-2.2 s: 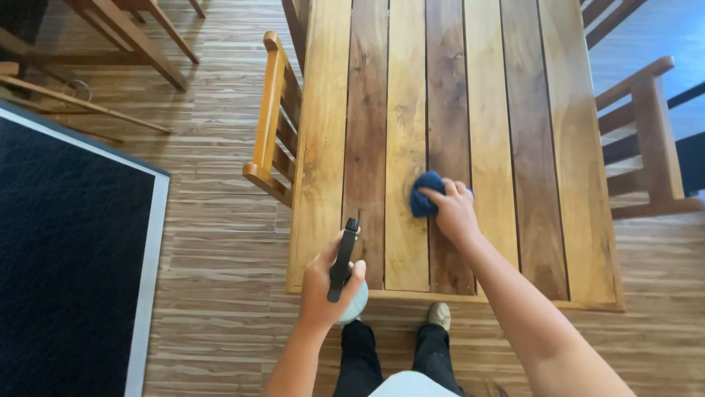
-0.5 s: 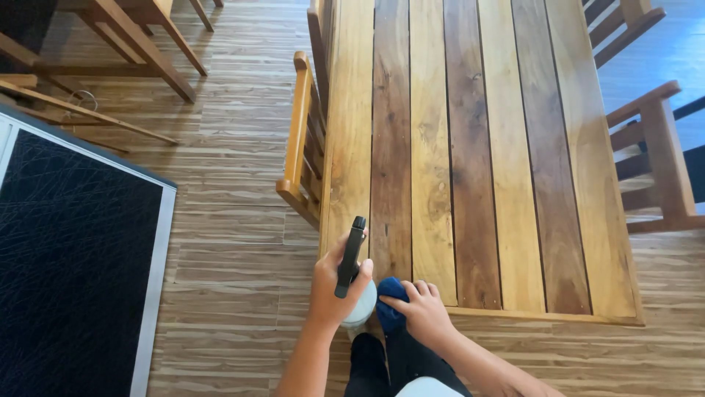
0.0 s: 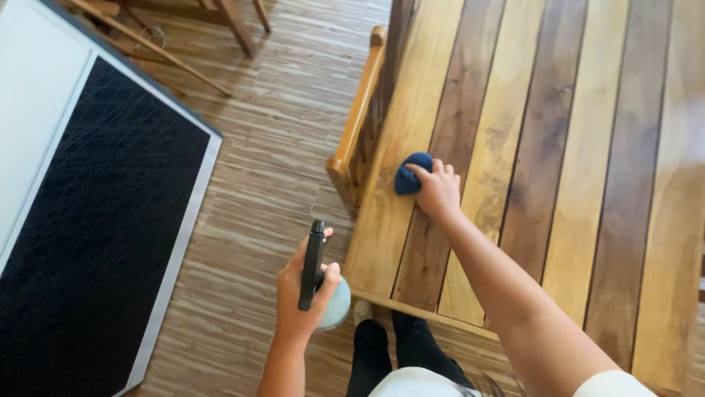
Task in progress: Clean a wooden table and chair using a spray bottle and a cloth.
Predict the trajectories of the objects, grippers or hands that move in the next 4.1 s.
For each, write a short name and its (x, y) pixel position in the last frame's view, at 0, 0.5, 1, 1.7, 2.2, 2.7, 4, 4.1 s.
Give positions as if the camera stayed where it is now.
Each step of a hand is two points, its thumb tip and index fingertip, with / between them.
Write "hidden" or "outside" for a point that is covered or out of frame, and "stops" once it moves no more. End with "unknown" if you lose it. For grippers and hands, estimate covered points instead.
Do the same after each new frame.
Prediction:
pale spray bottle with black trigger: (323, 287) (293, 285) (279, 293) (326, 308) (412, 328) (477, 356) (389, 361) (374, 378)
blue cloth: (414, 173) (333, 272) (370, 171) (364, 268) (457, 307) (574, 327) (456, 305) (436, 304)
left hand: (335, 267)/(324, 231) (301, 264)/(291, 227) (289, 272)/(273, 236) (340, 283)/(333, 245) (431, 305)/(437, 262) (499, 340)/(516, 299) (406, 332)/(405, 293) (390, 351)/(388, 311)
right hand: (425, 187)/(407, 167) (347, 290)/(330, 279) (381, 182)/(367, 168) (376, 279)/(358, 274) (465, 326)/(447, 316) (571, 347)/(554, 334) (475, 317)/(450, 302) (457, 319)/(428, 303)

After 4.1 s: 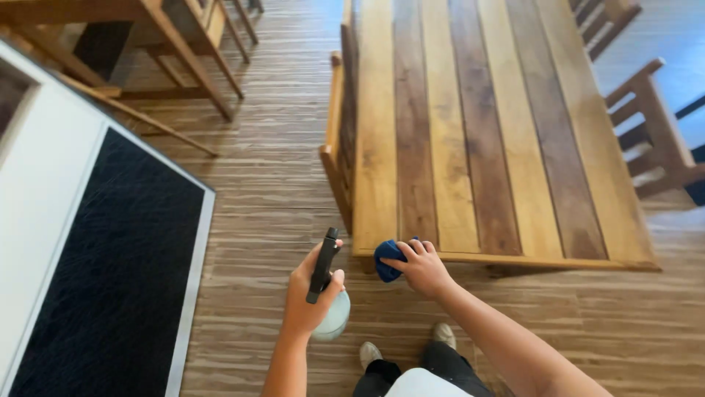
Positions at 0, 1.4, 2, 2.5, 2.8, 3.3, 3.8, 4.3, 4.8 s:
pale spray bottle with black trigger: (327, 296) (310, 182) (393, 144) (433, 91) (444, 63) (466, 28) (482, 18) (504, 21) (522, 28)
blue cloth: (390, 260) (417, 215) (458, 220) (481, 141) (488, 123) (520, 125) (531, 100) (522, 96) (523, 116)
left hand: (340, 272)/(336, 242) (328, 168)/(336, 148) (418, 136)/(428, 116) (454, 86)/(464, 70) (464, 61)/(476, 46) (485, 25)/(498, 18) (501, 16)/(513, 11) (522, 20)/(535, 12) (539, 30)/(556, 24)
right hand: (409, 272)/(383, 260) (413, 224)/(412, 222) (454, 227)/(454, 220) (474, 146)/(473, 145) (481, 128)/(481, 125) (509, 131)/(509, 128) (516, 108)/(516, 109) (513, 102)/(513, 99) (508, 111)/(511, 111)

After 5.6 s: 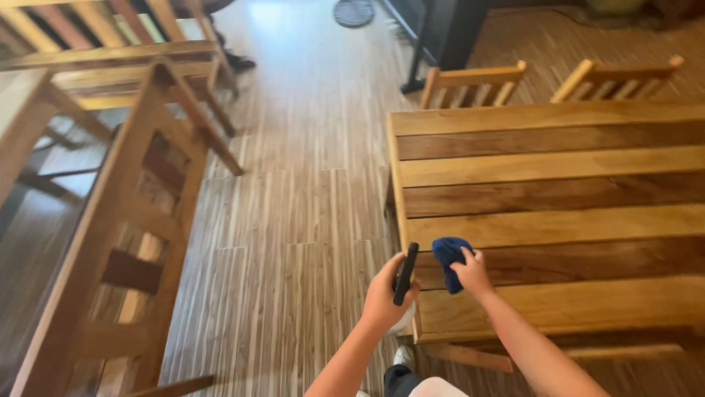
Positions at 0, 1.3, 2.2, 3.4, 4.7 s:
pale spray bottle with black trigger: (402, 296) (441, 277) (544, 334) (585, 345) (560, 319)
blue cloth: (451, 260) (495, 302) outside outside (618, 342)
left hand: (418, 282)/(408, 256) (472, 267)/(467, 233) (610, 353)/(605, 315) (656, 358)/(640, 322) (689, 396)/(628, 356)
right hand: (452, 265)/(459, 247) (507, 302)/(499, 284) outside outside/(685, 387) outside

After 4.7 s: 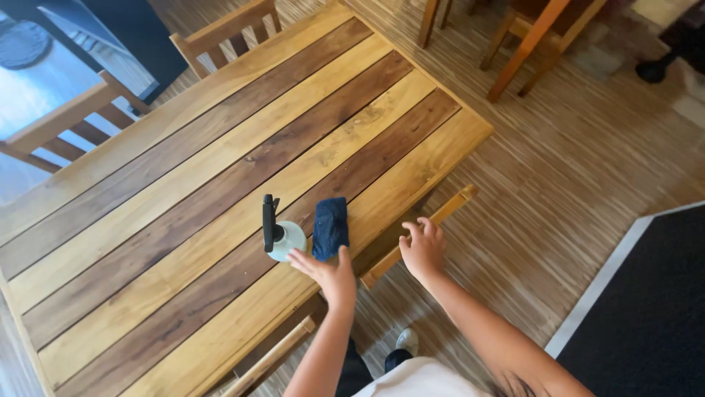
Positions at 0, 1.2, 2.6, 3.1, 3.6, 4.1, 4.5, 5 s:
honey-colored wooden slat-back chair: (419, 237) (428, 232) (498, 263) (512, 258) (508, 250) (507, 247) (507, 237) (526, 250)
left hand: (345, 247)/(291, 249) (434, 291)/(423, 249) (585, 347)/(550, 284) (579, 297)/(586, 262) (540, 233)/(550, 216) (530, 227)/(542, 210) (527, 207)/(534, 188) (546, 223)/(556, 203)
right hand: (404, 241)/(407, 224) (423, 241)/(427, 239) (567, 298)/(574, 280) (592, 311)/(598, 301) (579, 271)/(583, 263) (577, 261)/(580, 253) (579, 232)/(579, 225) (616, 239)/(617, 228)

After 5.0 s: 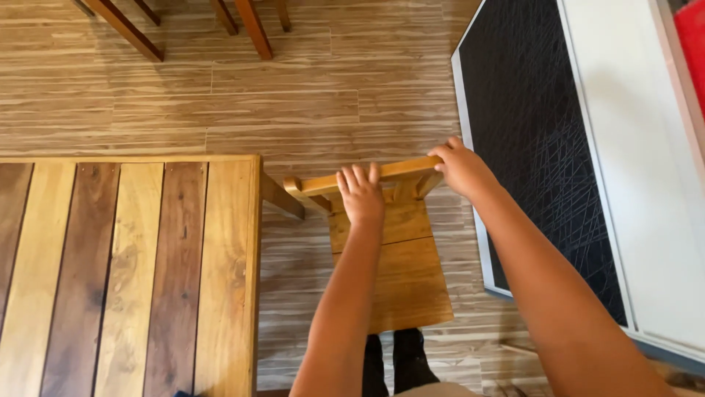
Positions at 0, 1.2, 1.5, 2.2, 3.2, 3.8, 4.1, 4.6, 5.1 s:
pale spray bottle with black trigger: outside outside outside outside outside (255, 382) (341, 372) (374, 340) (367, 335)
blue cloth: (184, 394) (184, 394) (184, 394) hidden (214, 391) (313, 336) (372, 306) (397, 276) (383, 264)
honey-colored wooden slat-back chair: (386, 215) (398, 223) (390, 233) stops
left hand: (379, 184)/(371, 160) (375, 222)/(373, 184) (330, 283)/(313, 248) outside outside outside/(217, 368) (347, 395)/(345, 346) (383, 350)/(382, 316) (374, 345)/(370, 317)
right hand: (437, 166)/(431, 153) (468, 199)/(442, 161) (428, 234)/(408, 202) (268, 372)/(250, 345) outside/(201, 389) (323, 316)/(296, 320) (389, 282)/(354, 285) (408, 253)/(380, 262) (393, 242)/(366, 249)

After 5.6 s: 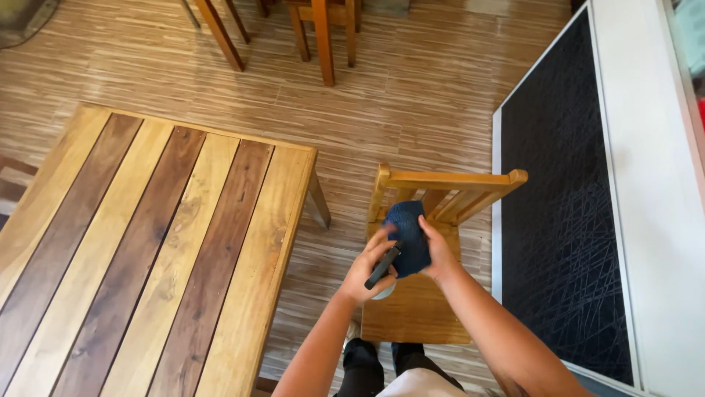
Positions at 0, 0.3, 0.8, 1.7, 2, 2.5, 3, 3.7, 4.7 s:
pale spray bottle with black trigger: (382, 276) (372, 272) (376, 266) (443, 250) (450, 251) (393, 254) (390, 255) stops
blue cloth: (408, 237) (402, 239) (432, 258) (503, 276) (515, 260) (484, 169) (471, 164) (397, 163) (546, 172)
left hand: (391, 276)/(399, 246) (380, 274)/(388, 244) (386, 253)/(375, 231) (459, 236)/(450, 220) (466, 239)/(455, 226) (401, 248)/(386, 228) (398, 252)/(380, 229) (397, 263)/(390, 235) (402, 265)/(387, 242)
right hand: (422, 216)/(397, 219) (418, 217)/(394, 220) (451, 240)/(425, 242) (527, 264)/(499, 260) (540, 251)/(518, 245) (477, 184)/(478, 167) (465, 180)/(470, 159) (391, 185)/(387, 169) (523, 185)/(540, 170)

